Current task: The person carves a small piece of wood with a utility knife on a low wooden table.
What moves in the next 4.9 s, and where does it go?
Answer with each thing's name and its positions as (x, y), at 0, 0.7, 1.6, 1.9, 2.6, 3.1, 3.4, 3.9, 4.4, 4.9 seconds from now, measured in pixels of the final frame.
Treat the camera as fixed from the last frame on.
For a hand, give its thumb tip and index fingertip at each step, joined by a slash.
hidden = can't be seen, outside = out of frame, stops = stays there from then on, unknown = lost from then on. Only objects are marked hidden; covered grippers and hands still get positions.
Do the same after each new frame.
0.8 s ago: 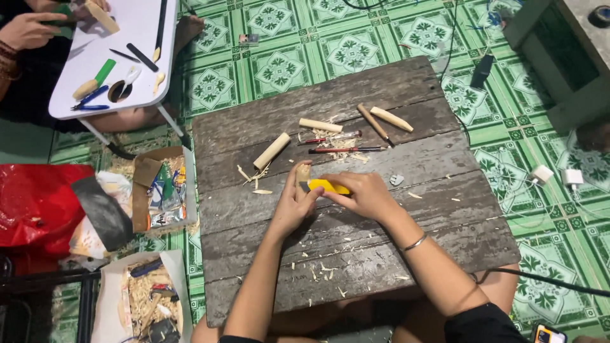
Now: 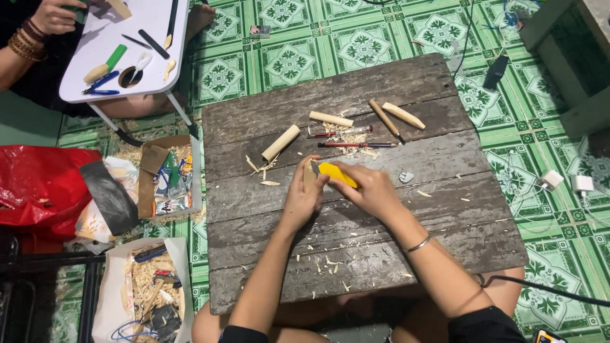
yellow utility knife: (337, 175) (338, 175) (340, 184) (338, 178) (341, 185) (338, 178) (340, 184) (350, 170) (341, 183) (342, 183)
left hand: (327, 175)/(318, 155) (327, 175)/(320, 159) (332, 185)/(319, 158) (327, 178)/(320, 163) (329, 184)/(313, 158) (329, 177)/(318, 158) (334, 191)/(319, 151) (333, 183)/(317, 150) (336, 188)/(324, 159) (333, 192)/(321, 162)
right hand: (332, 183)/(332, 166) (332, 182)/(333, 166) (335, 191)/(334, 176) (334, 187)/(334, 170) (335, 195)/(335, 177) (333, 186)/(332, 170) (335, 193)/(336, 179) (342, 177)/(345, 162) (338, 194)/(337, 177) (340, 193)/(338, 176)

